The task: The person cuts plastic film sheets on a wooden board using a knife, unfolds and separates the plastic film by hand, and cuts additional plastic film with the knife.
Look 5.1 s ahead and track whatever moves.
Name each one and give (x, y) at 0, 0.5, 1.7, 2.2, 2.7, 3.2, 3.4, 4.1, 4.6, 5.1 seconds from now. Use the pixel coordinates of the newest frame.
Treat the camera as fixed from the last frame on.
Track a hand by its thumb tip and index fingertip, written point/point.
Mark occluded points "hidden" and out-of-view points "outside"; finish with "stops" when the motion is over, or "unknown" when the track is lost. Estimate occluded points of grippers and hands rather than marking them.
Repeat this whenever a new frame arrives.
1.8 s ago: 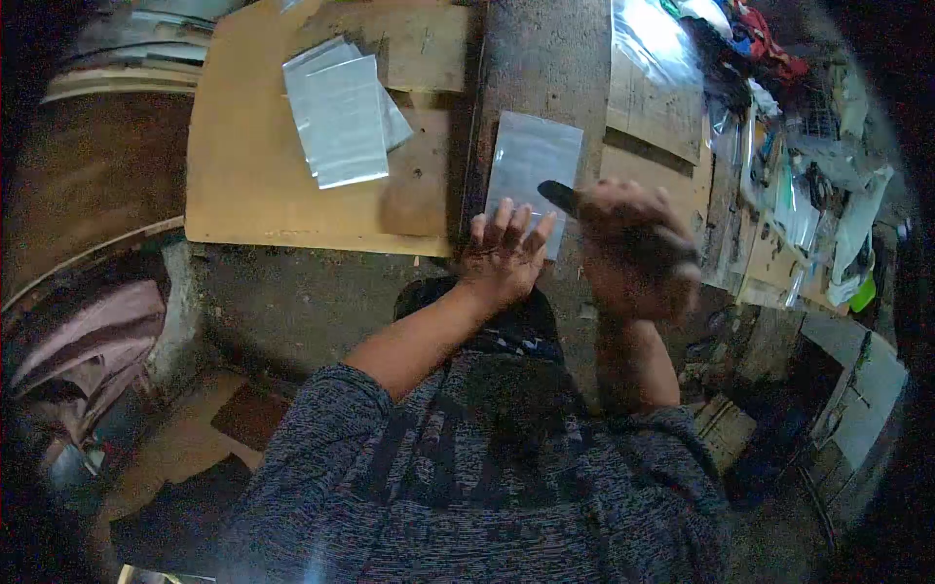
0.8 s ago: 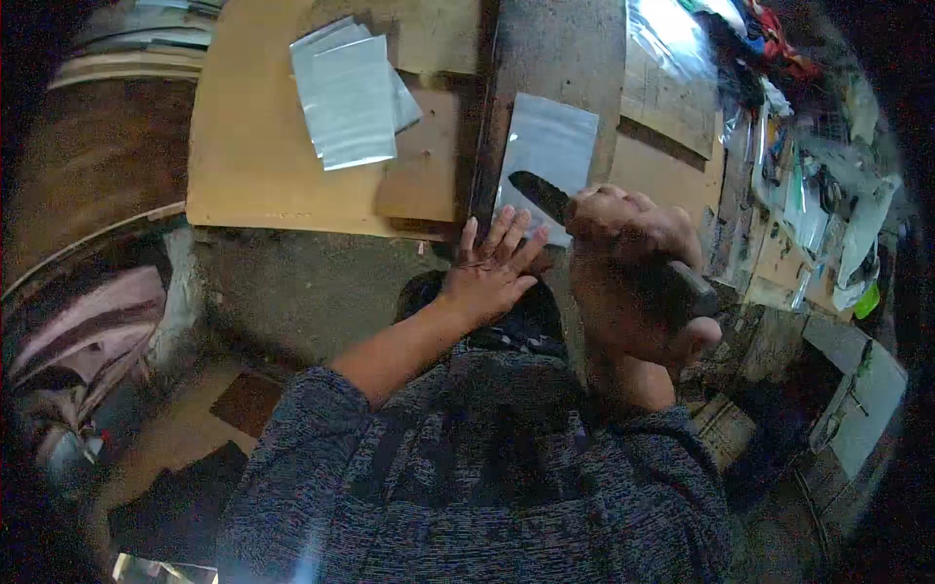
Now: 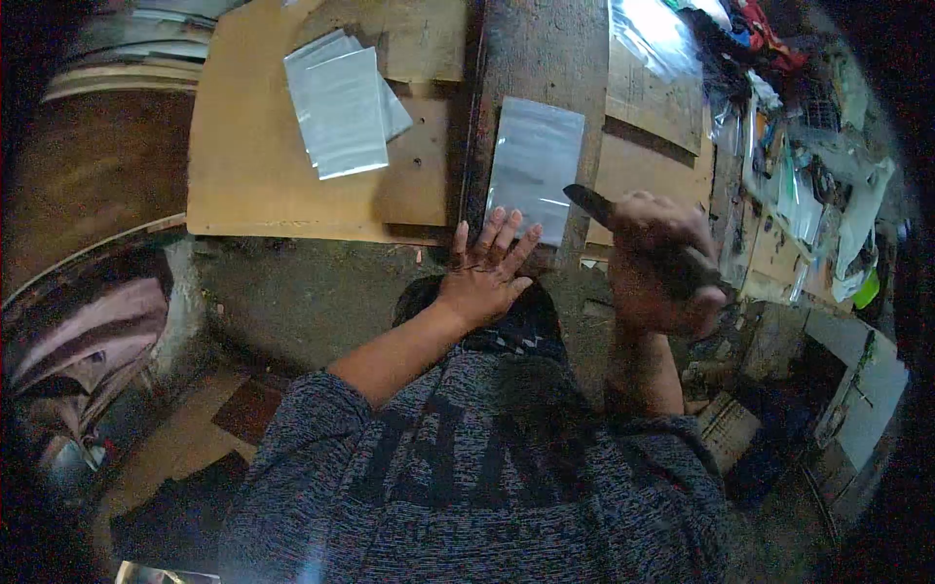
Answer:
dark-bladed knife with wooden handle: (625, 226) (579, 243) (585, 261) (589, 257) (629, 250) (576, 282) (553, 257) (621, 265) (648, 272) (547, 261)
left hand: (528, 284)/(537, 231) (531, 294)/(535, 240) (532, 296)/(536, 242) (532, 293)/(537, 238) (532, 291)/(538, 239) (535, 293)/(529, 246) (530, 292)/(524, 248) (536, 293)/(537, 238) (535, 258)/(542, 204) (509, 197)/(522, 152)
right hand: (724, 302)/(664, 220) (697, 330)/(626, 235) (690, 363)/(621, 268) (668, 336)/(619, 246) (712, 317)/(656, 246) (681, 370)/(615, 273) (598, 310)/(561, 223) (710, 334)/(654, 257) (737, 353)/(685, 274) (661, 342)/(576, 251)

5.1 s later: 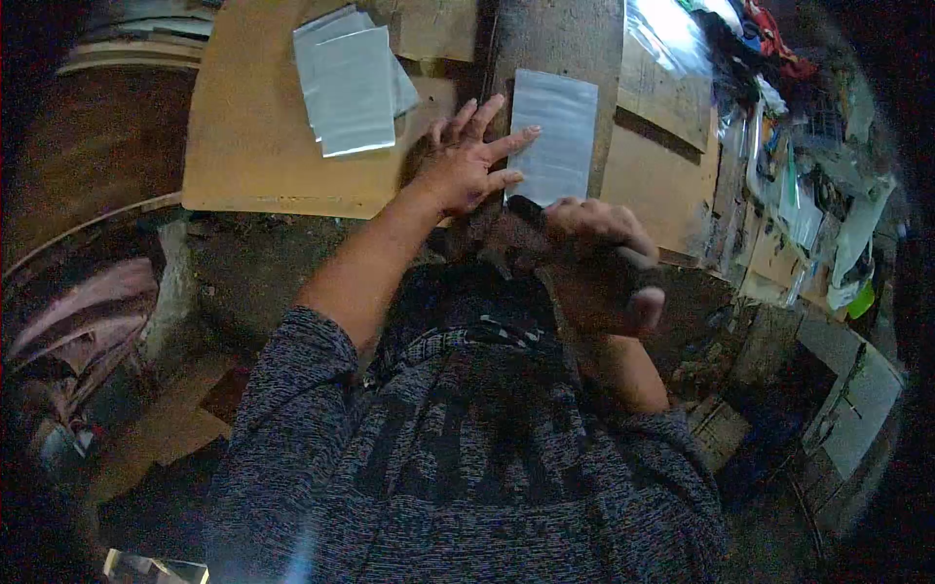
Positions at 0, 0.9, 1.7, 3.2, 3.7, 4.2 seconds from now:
dark-bladed knife with wooden handle: (567, 235) (653, 240) (663, 213) (579, 57) (604, 148) (678, 239)
right hand: (682, 321)/(595, 228) (743, 324)/(690, 245) (763, 299)/(710, 226) (716, 78)/(620, 21) (715, 196)/(622, 130) (769, 306)/(712, 247)

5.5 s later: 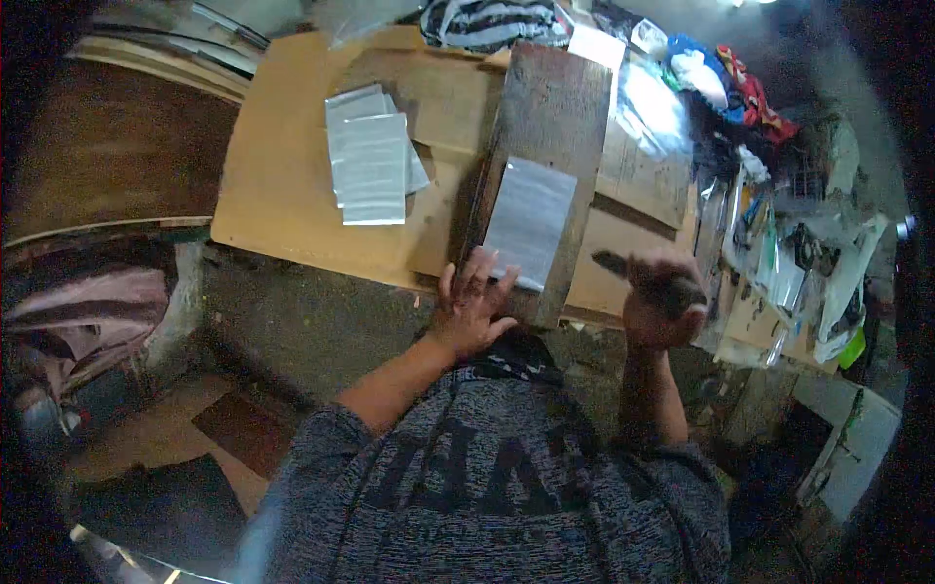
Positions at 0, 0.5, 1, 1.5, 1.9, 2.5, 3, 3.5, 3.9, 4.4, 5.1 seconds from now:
dark-bladed knife with wooden handle: (640, 274) (673, 305) (684, 318) (657, 327) (638, 339) (632, 260) (609, 233) (619, 231) stops
small folded plastic film packet: (527, 223) (530, 257) (526, 231) (376, 154) (382, 154) (384, 133) stops
long translucent plastic film strip: (596, 48) (596, 48) (596, 48) (596, 48) (596, 48) (596, 48) (596, 48) (596, 48) (584, 50) outside (554, 265)
left hand: (512, 324)/(514, 268) (503, 313)/(513, 294) (468, 247)/(474, 239) (368, 210)/(311, 196) (383, 224)/(333, 173) (474, 272)/(453, 218) (515, 284)/(505, 230) (512, 286)/(501, 229) (511, 288)/(497, 233) (514, 285)/(498, 231) (526, 309)/(538, 296)
right hand: (705, 314)/(667, 266) (729, 338)/(701, 301) (742, 360)/(715, 323) (716, 351)/(688, 332) (677, 360)/(650, 338) (599, 287)/(606, 267) (607, 280)/(592, 268) (652, 129)/(654, 109) (607, 48)/(603, 30) outside (571, 283)/(563, 262)

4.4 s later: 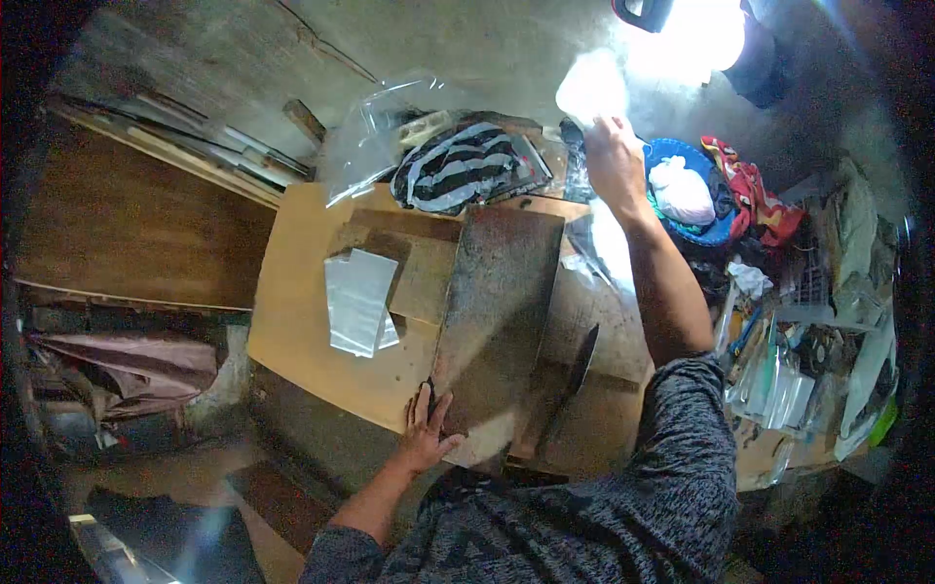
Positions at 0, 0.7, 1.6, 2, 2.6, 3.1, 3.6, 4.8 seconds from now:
long translucent plastic film strip: (592, 91) (484, 431) (352, 458) (325, 454) (363, 478) (421, 474) (454, 471) (375, 456)
left hand: (462, 439)/(447, 395) (462, 462)/(481, 449) (338, 471)/(358, 464) (287, 452)/(302, 433) (328, 461)/(351, 464) (387, 438)/(434, 443) (387, 474)/(429, 460) (312, 455)/(330, 420)
right hand: (599, 129)/(599, 124) (470, 460)/(470, 441) (361, 493)/(369, 464) (396, 537)/(389, 519) (427, 551)/(411, 550) (435, 526)/(434, 518) (467, 494)/(467, 485) (464, 497)/(464, 466)

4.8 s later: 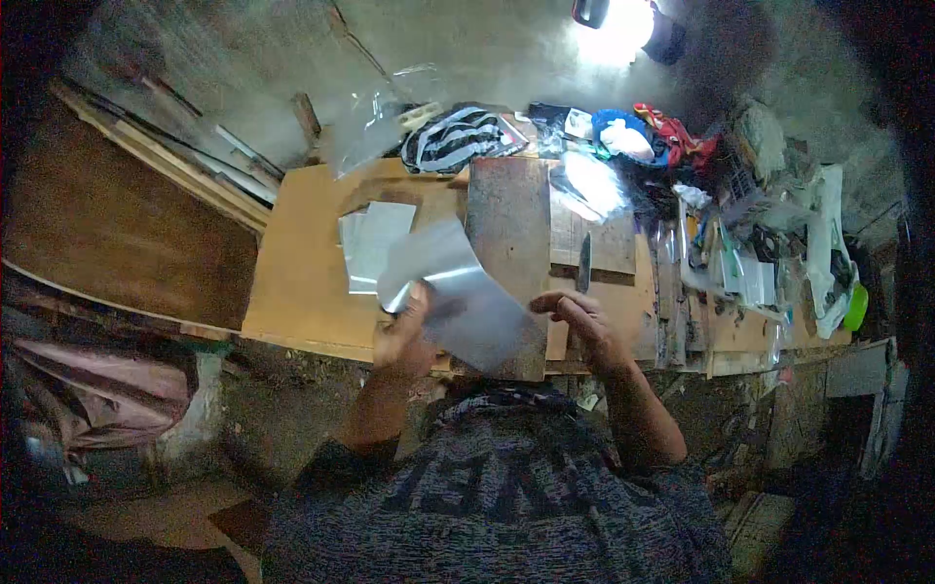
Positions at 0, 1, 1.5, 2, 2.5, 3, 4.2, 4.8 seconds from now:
long translucent plastic film strip: (460, 299) (552, 187) (570, 241) (520, 314) (493, 322) (528, 304) (500, 338) (480, 318)
left hand: (408, 285)/(418, 260) (383, 290)/(396, 275) (408, 312)/(430, 307) (544, 366)/(556, 335) (429, 294)/(455, 283) (506, 317)/(512, 308) (491, 342)/(500, 333) (421, 296)/(442, 279)
right hand: (556, 309)/(541, 294) (659, 229)/(649, 213) (646, 233)/(615, 206) (594, 300)/(588, 273) (574, 370)/(568, 358) (561, 342)/(560, 297) (533, 318)/(523, 310) (531, 349)/(533, 320)

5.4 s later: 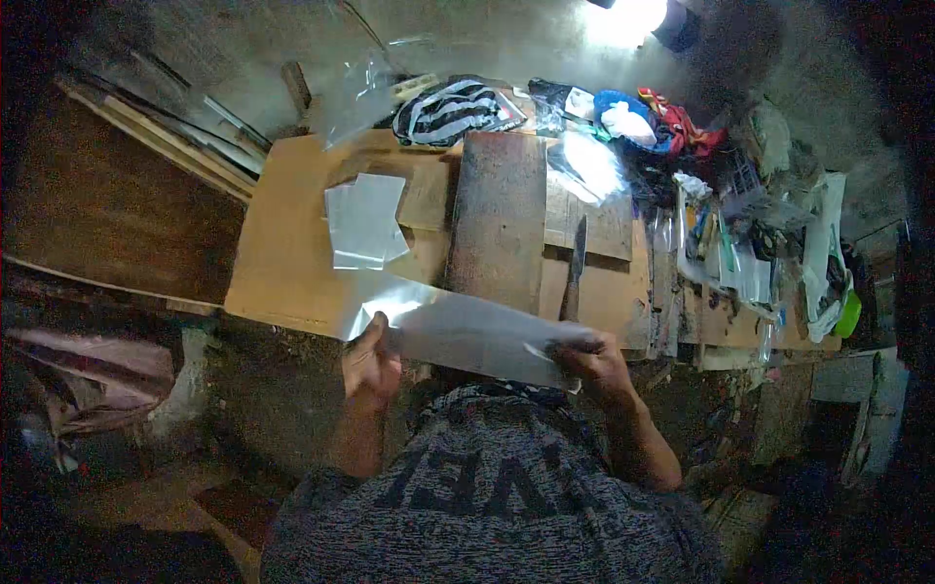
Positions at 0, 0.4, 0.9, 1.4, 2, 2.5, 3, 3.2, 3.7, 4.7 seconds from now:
long translucent plastic film strip: (460, 333) (486, 362) (488, 356) (483, 290) (484, 295) (502, 240) (495, 294) (491, 286) (480, 285) (494, 338)
left hand: (372, 323)/(380, 311) (373, 353)/(365, 335) (385, 352)/(391, 344) (404, 298)/(409, 290) (444, 271)/(453, 259) (452, 261)/(476, 266) (490, 286)/(498, 281) (483, 280)/(493, 278) (389, 256)/(421, 238) (380, 335)/(376, 323)
right hand: (558, 346)/(551, 341) (612, 355)/(600, 352) (624, 334)/(605, 322) (567, 288)/(567, 280) (502, 300)/(511, 255) (525, 262)/(521, 257) (527, 279)/(520, 273) (512, 297)/(515, 277) (542, 309)/(548, 287) (644, 334)/(626, 316)

